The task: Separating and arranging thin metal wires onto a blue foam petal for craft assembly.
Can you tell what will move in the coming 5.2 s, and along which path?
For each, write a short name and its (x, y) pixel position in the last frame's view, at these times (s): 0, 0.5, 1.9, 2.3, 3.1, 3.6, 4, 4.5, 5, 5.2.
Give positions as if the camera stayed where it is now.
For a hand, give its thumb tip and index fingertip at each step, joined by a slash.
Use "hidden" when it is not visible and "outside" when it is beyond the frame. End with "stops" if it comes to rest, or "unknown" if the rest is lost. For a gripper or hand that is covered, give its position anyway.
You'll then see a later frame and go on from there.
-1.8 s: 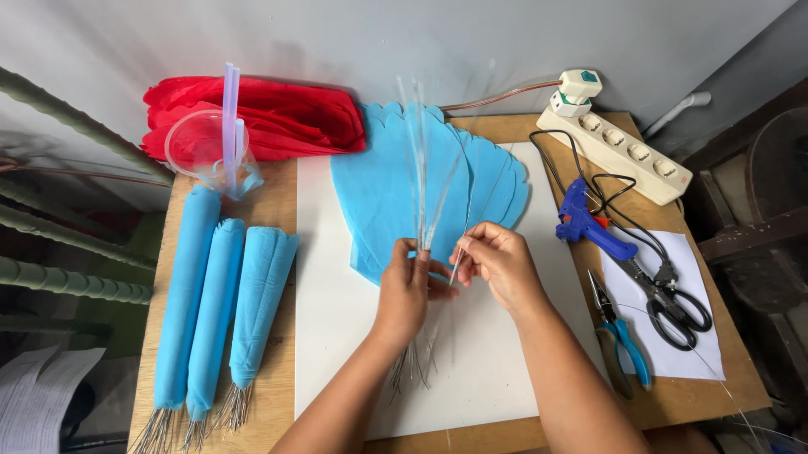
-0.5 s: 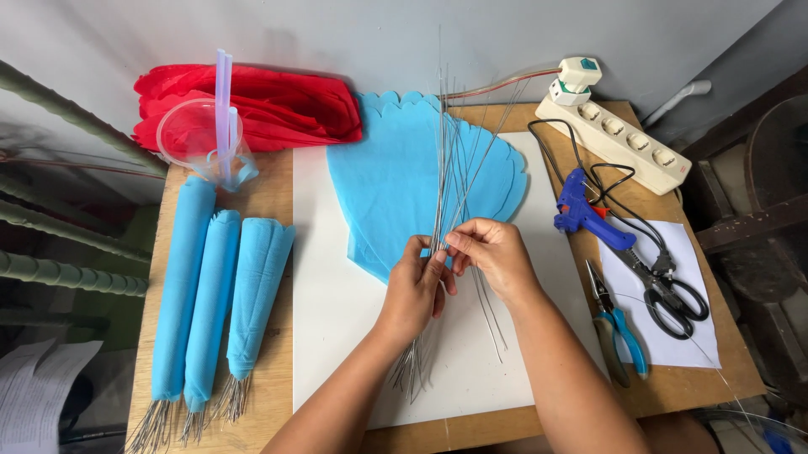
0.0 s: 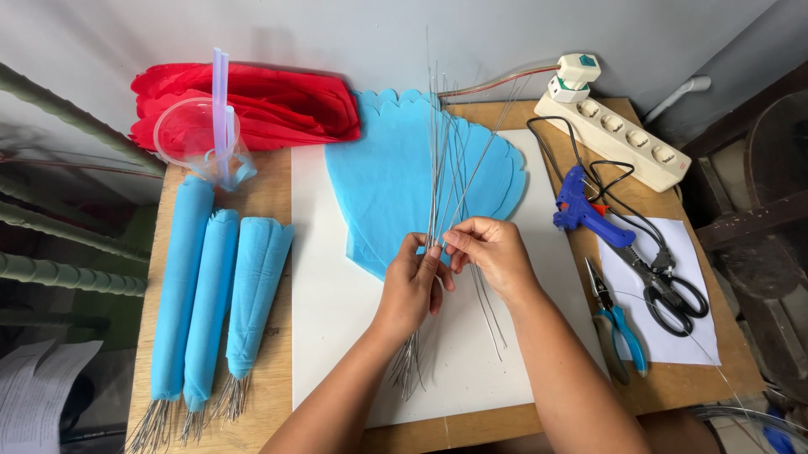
bundle of thin metal wires: (432, 237) (431, 238) (395, 230) (415, 235) (437, 236) (399, 231) (436, 239) (445, 240) (442, 239) (433, 237)
left hand: (433, 247)/(441, 247) (432, 249)/(442, 251) (396, 231)/(405, 230) (419, 242)/(425, 242) (445, 251)/(445, 255) (409, 231)/(414, 231) (443, 250)/(444, 248) (447, 254)/(447, 255) (446, 252)/(446, 255) (440, 248)/(439, 249)
right hand: (446, 231)/(446, 238) (445, 235)/(445, 239) (517, 212)/(514, 205) (436, 252)/(440, 244) (446, 234)/(447, 242) (482, 227)/(483, 234) (462, 227)/(465, 222) (453, 235)/(452, 241) (457, 231)/(455, 239) (467, 228)/(468, 229)

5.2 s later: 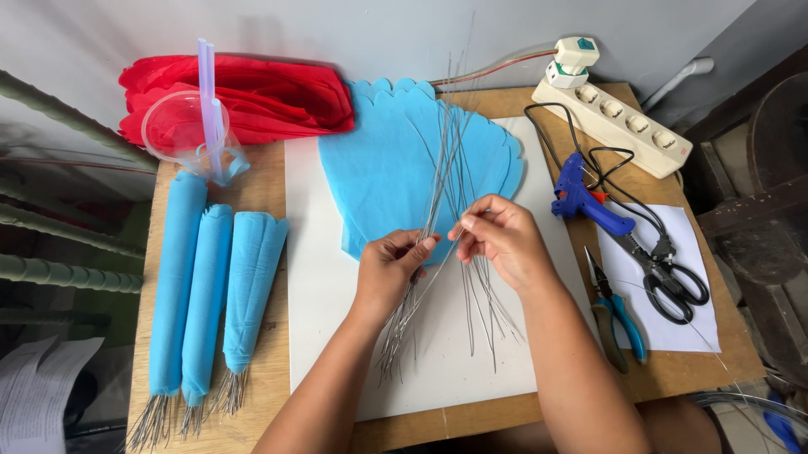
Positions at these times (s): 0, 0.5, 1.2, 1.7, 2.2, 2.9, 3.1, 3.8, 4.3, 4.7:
bundle of thin metal wires: (428, 228) (411, 222) (444, 231) (427, 228) (423, 226) (445, 234) (438, 229) (440, 236) (395, 219) (397, 221)
left hand: (435, 240)/(435, 241) (417, 230)/(419, 231) (445, 246)/(446, 245) (434, 237)/(435, 238) (430, 235)/(431, 234) (444, 243)/(445, 246) (439, 241)/(439, 243) (446, 245)/(443, 244) (400, 218)/(403, 219) (403, 219)/(403, 218)
right hand: (463, 219)/(463, 220) (493, 201)/(497, 206) (446, 226)/(450, 231) (468, 214)/(463, 223) (473, 215)/(477, 212) (452, 229)/(453, 237) (454, 226)/(454, 234) (450, 238)/(452, 236) (489, 208)/(490, 206) (485, 231)/(486, 230)

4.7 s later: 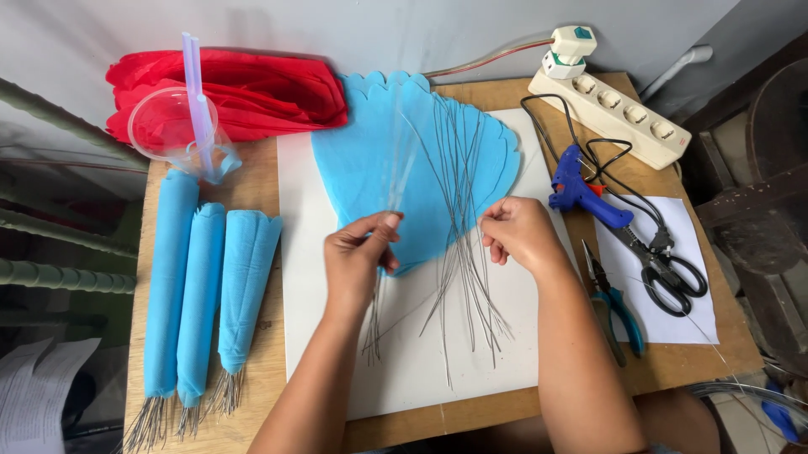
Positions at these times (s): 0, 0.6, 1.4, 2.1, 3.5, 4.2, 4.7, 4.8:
bundle of thin metal wires: (390, 217) (429, 234) (406, 222) (429, 231) (428, 231) (435, 234) (465, 241) (465, 241)
left hand: (396, 215)/(397, 215) (434, 236)/(433, 236) (414, 223)/(415, 225) (435, 236)/(432, 233) (435, 235)/(436, 239) (440, 239)/(441, 242) (420, 221)/(421, 209) (418, 221)/(421, 209)
right hand: (480, 226)/(482, 225) (433, 222)/(435, 229) (445, 223)/(449, 217) (438, 226)/(438, 223) (443, 222)/(446, 219) (445, 218)/(445, 207) (479, 200)/(484, 214) (474, 202)/(490, 221)

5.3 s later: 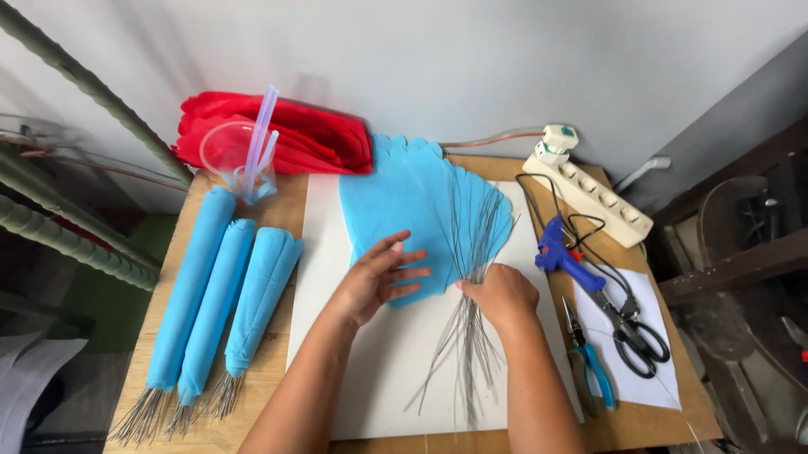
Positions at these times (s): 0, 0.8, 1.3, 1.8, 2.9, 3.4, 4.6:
bundle of thin metal wires: (471, 280) (546, 276) (524, 239) (546, 247) (422, 201) stops
single thin metal wire: hidden hidden hidden (491, 250) (380, 176) (503, 213) (439, 325)
left hand: (401, 243)/(408, 235) (401, 248)/(399, 237) (446, 277)/(464, 276) (433, 278)/(446, 291) (381, 241)/(403, 247) (467, 309)/(479, 317) (425, 276)/(427, 274)
right hand: (460, 282)/(487, 289) (534, 251)/(527, 250) (517, 236)/(511, 238) (557, 228)/(551, 232) (462, 200)/(460, 208) (490, 223)/(477, 218) (447, 342)/(428, 333)

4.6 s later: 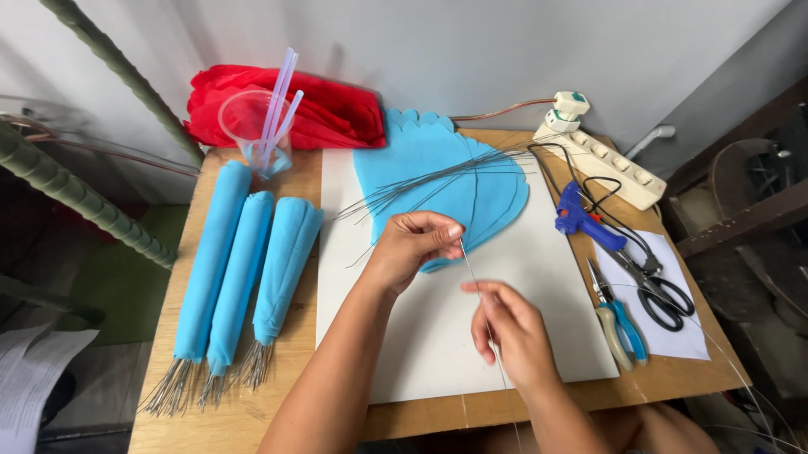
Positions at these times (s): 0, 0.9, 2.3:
single thin metal wire: (475, 280) (466, 262) (466, 258)
right hand: (485, 295)/(462, 291) (469, 261)/(462, 250) (469, 261)/(462, 252)

